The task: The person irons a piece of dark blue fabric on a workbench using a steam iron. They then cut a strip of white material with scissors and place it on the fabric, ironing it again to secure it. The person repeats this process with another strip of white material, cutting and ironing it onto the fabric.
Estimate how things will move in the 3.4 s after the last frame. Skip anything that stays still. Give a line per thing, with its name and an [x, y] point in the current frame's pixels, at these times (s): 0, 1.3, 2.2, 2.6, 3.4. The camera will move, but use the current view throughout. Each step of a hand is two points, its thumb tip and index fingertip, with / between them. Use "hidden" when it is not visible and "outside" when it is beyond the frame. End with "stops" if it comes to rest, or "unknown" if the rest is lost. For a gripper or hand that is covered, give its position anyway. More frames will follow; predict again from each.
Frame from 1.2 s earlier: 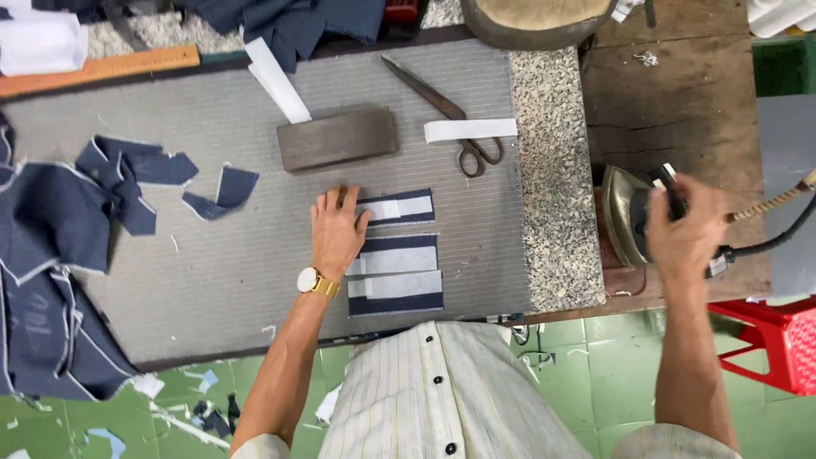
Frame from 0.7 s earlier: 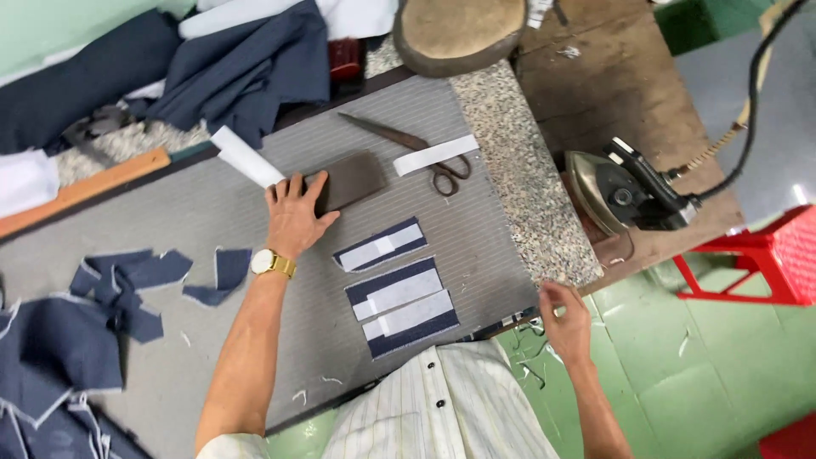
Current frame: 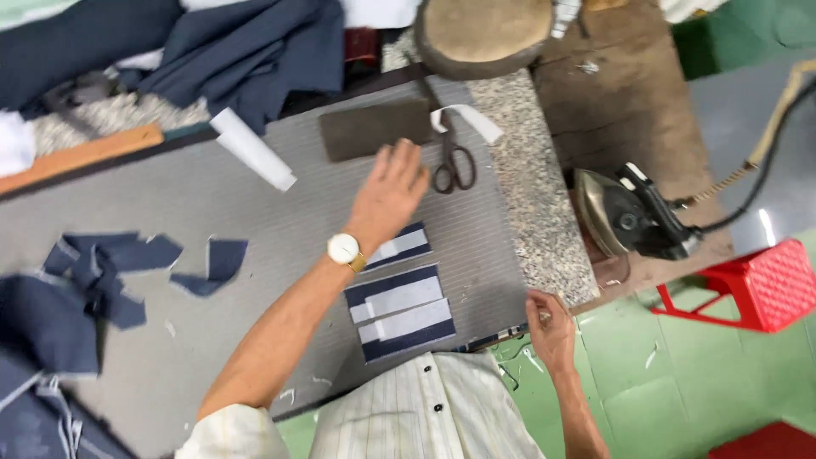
narrow navy fabric piece with white strip: [396, 246] [392, 245] [384, 251] [391, 246] [460, 230]
navy fabric rectangle with white strip: [394, 293] [394, 293] [400, 291] [409, 292] [337, 264]
left hand: [415, 189]/[425, 172] [371, 259]/[363, 237] [382, 296]/[375, 280] [385, 296]/[388, 292] [321, 295]/[327, 296]
right hand: [530, 302]/[528, 292] [470, 301]/[466, 293] [420, 250]/[420, 230] [422, 240]/[426, 232] [443, 292]/[438, 284]

